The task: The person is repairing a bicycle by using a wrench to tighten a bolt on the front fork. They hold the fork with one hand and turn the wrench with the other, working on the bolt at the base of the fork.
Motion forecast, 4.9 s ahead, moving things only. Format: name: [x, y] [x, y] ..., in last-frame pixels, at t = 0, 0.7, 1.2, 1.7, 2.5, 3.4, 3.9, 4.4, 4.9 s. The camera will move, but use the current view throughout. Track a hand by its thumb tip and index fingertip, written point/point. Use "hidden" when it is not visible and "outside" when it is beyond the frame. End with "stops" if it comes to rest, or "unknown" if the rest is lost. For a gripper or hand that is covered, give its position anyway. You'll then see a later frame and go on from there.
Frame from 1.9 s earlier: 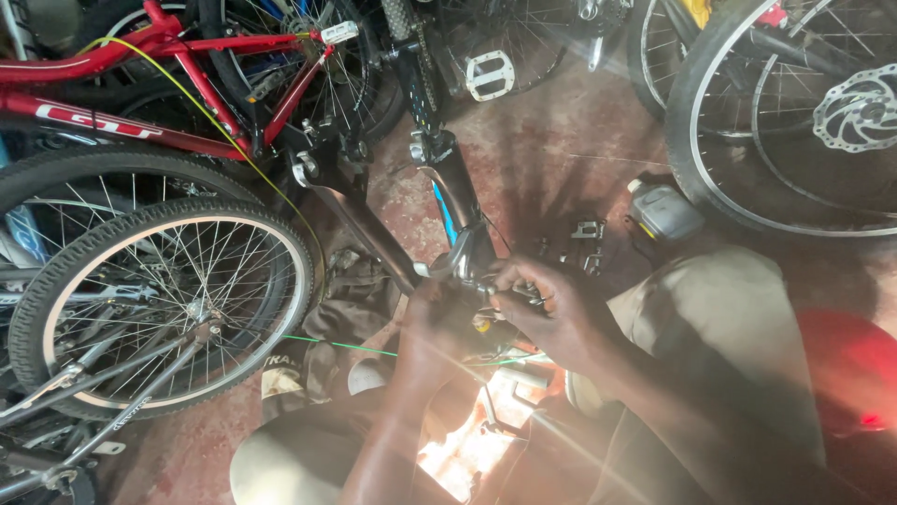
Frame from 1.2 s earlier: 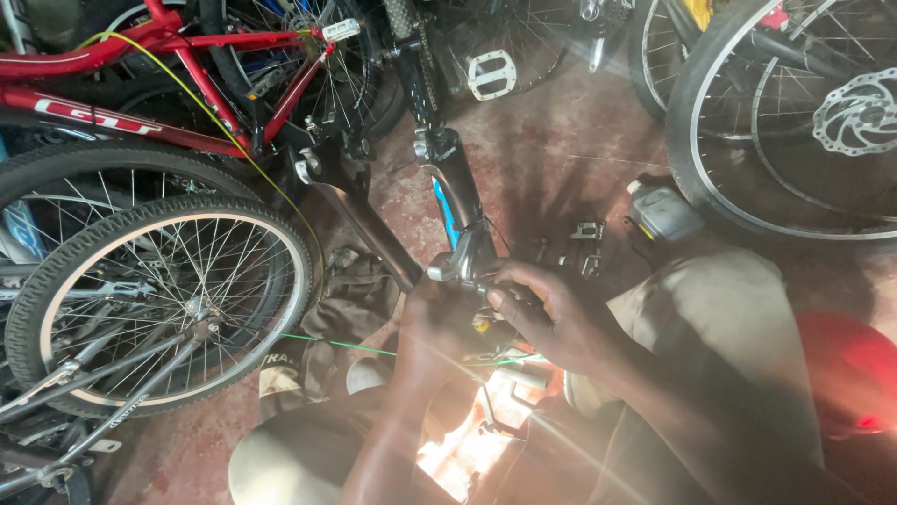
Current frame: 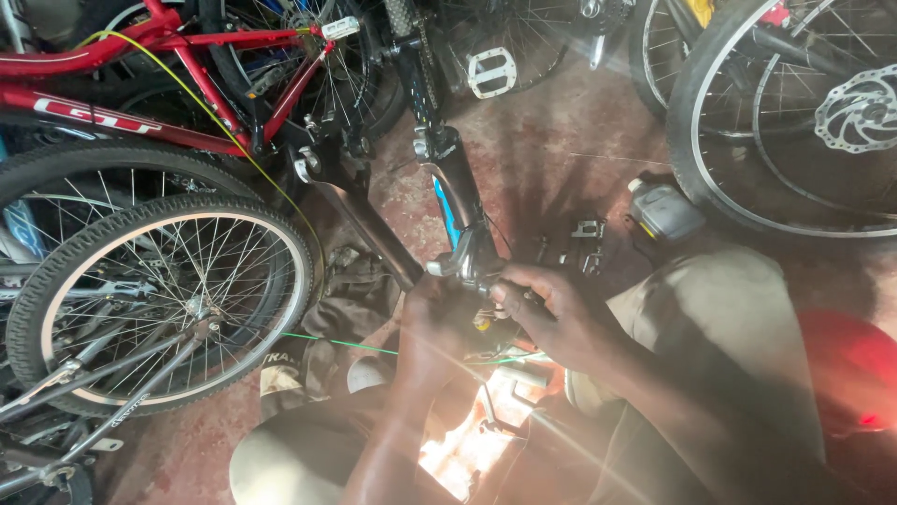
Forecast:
silver and black brake lever: [454, 264] [455, 263] [453, 257] [410, 257] [415, 258] [427, 259] [441, 259] [434, 257] [424, 256]
folding hex key multi-tool: [523, 293] [522, 294] [523, 293] [537, 282] [535, 284] [531, 287] [533, 298] [529, 299] [534, 289]
left hand: [478, 301]/[467, 299] [457, 278]/[462, 291] [470, 298]/[464, 288] [456, 269]/[451, 261] [465, 270]/[455, 252] [481, 291]/[459, 251] [490, 299]/[477, 264] [474, 290]/[470, 264] [470, 288]/[446, 243]
right hand: [503, 292]/[498, 306] [492, 310]/[498, 297] [499, 305]/[503, 298] [501, 274]/[498, 290] [504, 282]/[498, 287] [501, 293]/[500, 293] [508, 292]/[510, 323] [513, 297]/[498, 290] [515, 287]/[500, 281]

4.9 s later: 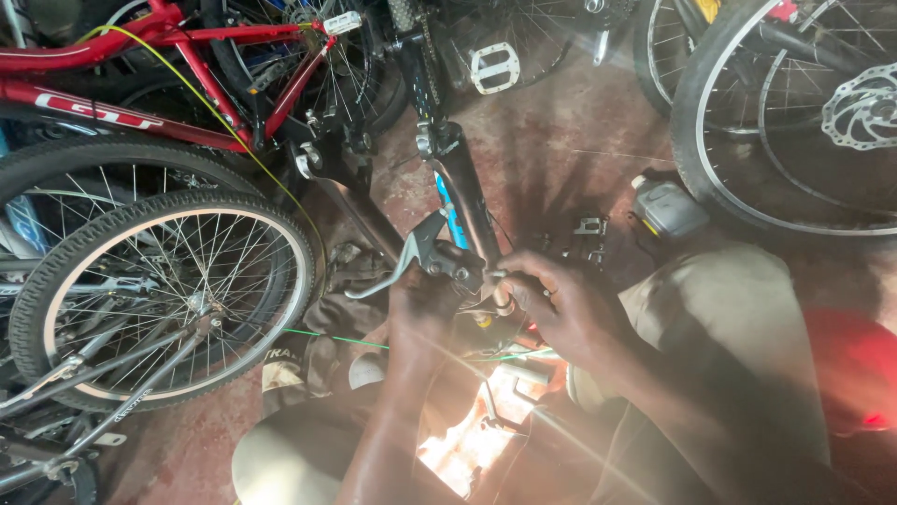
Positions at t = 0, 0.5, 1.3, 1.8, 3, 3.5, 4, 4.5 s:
silver and black brake lever: [423, 252] [452, 258] [442, 256] [414, 256] [447, 260] [449, 264] stops
left hand: [470, 285]/[445, 240] [495, 292]/[485, 266] [472, 276]/[476, 270] [475, 291]/[469, 273] [473, 293]/[466, 290] [483, 287]/[468, 263] [493, 297]/[470, 275] [485, 302]/[487, 271]
right hand: [515, 284]/[500, 278] [516, 278]/[496, 279] [513, 287]/[494, 295] [512, 287]/[493, 285] [506, 290]/[494, 296] [506, 288]/[506, 317] [501, 287]/[503, 294] [506, 289]/[501, 301]

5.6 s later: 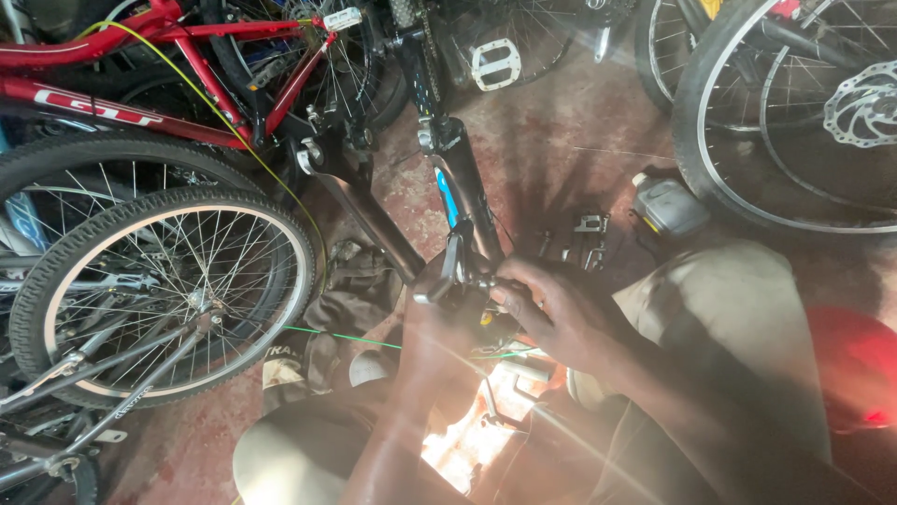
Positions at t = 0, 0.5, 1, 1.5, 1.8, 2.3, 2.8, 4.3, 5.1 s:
silver and black brake lever: [454, 262] [455, 265] [456, 266] [453, 265] [451, 262] [456, 265] [458, 266] [461, 268] [473, 276]
left hand: [488, 301]/[486, 272] [482, 297]/[485, 269] [508, 319]/[490, 274] [482, 297]/[483, 271] [475, 293]/[483, 270] [488, 300]/[489, 264] [500, 310]/[483, 275] [484, 301]/[493, 275] [510, 321]/[501, 267]
right hand: [503, 291]/[501, 300] [499, 303]/[503, 298] [506, 285]/[506, 307] [499, 296]/[497, 306] [498, 288]/[495, 300] [507, 282]/[499, 303] [505, 289]/[497, 292] [507, 293]/[498, 297] [504, 283]/[511, 274]

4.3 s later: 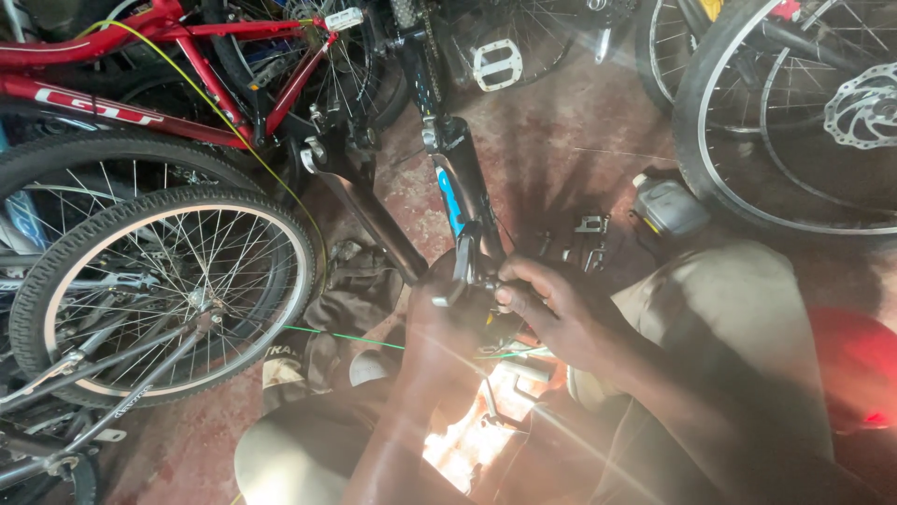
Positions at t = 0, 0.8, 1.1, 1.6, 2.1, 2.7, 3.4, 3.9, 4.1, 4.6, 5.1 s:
silver and black brake lever: [464, 265] [476, 273] [471, 268] [461, 265] [458, 265] [461, 270] [480, 283] [424, 256] [410, 260] [444, 263] [459, 264]
folding hex key multi-tool: [526, 292] [529, 303] [527, 292] [526, 294] [524, 295] [523, 297] [547, 355] [566, 308] [547, 353] [540, 316] [522, 318]
left hand: [487, 298]/[496, 272] [513, 318]/[504, 264] [496, 292]/[504, 268] [492, 281]/[489, 282] [493, 293]/[493, 257] [520, 295]/[497, 280] [515, 300]/[492, 264] [489, 324]/[476, 299] [456, 295]/[445, 265] [456, 304]/[471, 261] [492, 323]/[476, 253]
right hand: [510, 290]/[501, 294] [507, 280]/[513, 271] [508, 288]/[500, 293] [506, 298]/[500, 304] [506, 292]/[496, 295] [504, 288]/[493, 300] [508, 283]/[506, 282] [560, 238]/[555, 257] [517, 290]/[486, 283] [513, 285]/[507, 246] [497, 307]/[502, 309]

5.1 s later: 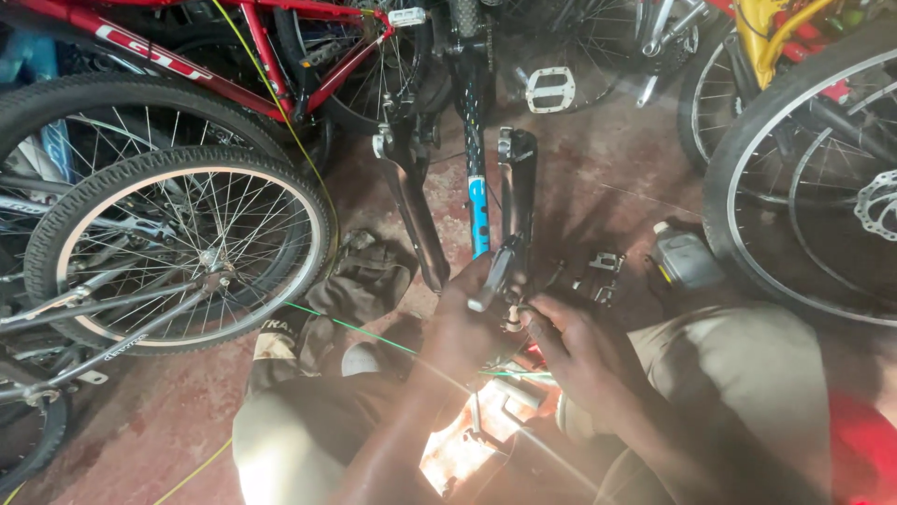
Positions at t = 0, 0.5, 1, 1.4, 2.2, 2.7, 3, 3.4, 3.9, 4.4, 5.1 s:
silver and black brake lever: [499, 274] [508, 288] [479, 293] [451, 275] [452, 277] [457, 280] [462, 278] [447, 250] [476, 261] [487, 262] [505, 299]
folding hex key multi-tool: [549, 337] [542, 345] [552, 376] [536, 352] [536, 360] [537, 369] [536, 375] [525, 326] [525, 315] [526, 316] [584, 348]
left hand: [522, 336]/[516, 266] [519, 334]/[520, 286] [507, 286]/[510, 299] [460, 305]/[474, 301] [463, 305]/[479, 281] [471, 304]/[481, 291] [481, 301]/[488, 284] [465, 293]/[474, 264] [478, 297]/[496, 261] [487, 297]/[503, 274] [491, 304]/[512, 296]
right hand: [528, 322]/[529, 324] [536, 334]/[533, 311] [527, 337]/[505, 298] [528, 319]/[519, 321] [521, 327]/[504, 338] [519, 333]/[489, 343] [524, 331]/[496, 347] [513, 350]/[520, 303] [536, 332]/[516, 295] [525, 328]/[510, 303] [557, 294]/[553, 274]

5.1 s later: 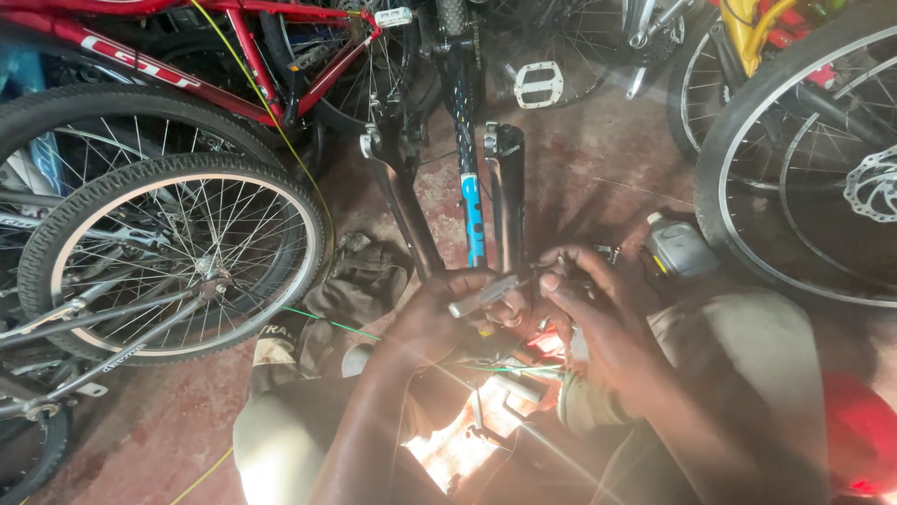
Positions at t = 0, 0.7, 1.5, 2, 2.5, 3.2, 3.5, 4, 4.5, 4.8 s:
silver and black brake lever: [498, 290] [487, 272] [477, 267] [476, 269] stops
left hand: [484, 297]/[505, 287] [499, 268]/[509, 300] [501, 254]/[503, 270] [501, 257]/[511, 278] [498, 264]/[507, 270] [503, 265]/[510, 267] [499, 272]/[508, 262] [505, 273]/[515, 260] stops
right hand: [549, 284]/[544, 264] [555, 266]/[554, 297] [545, 280]/[540, 288] [528, 295]/[531, 276] [529, 298]/[538, 276] [533, 291]/[538, 269] [542, 296]/[542, 281] [541, 292]/[551, 277] [536, 295]/[545, 290] [537, 295]/[528, 292]

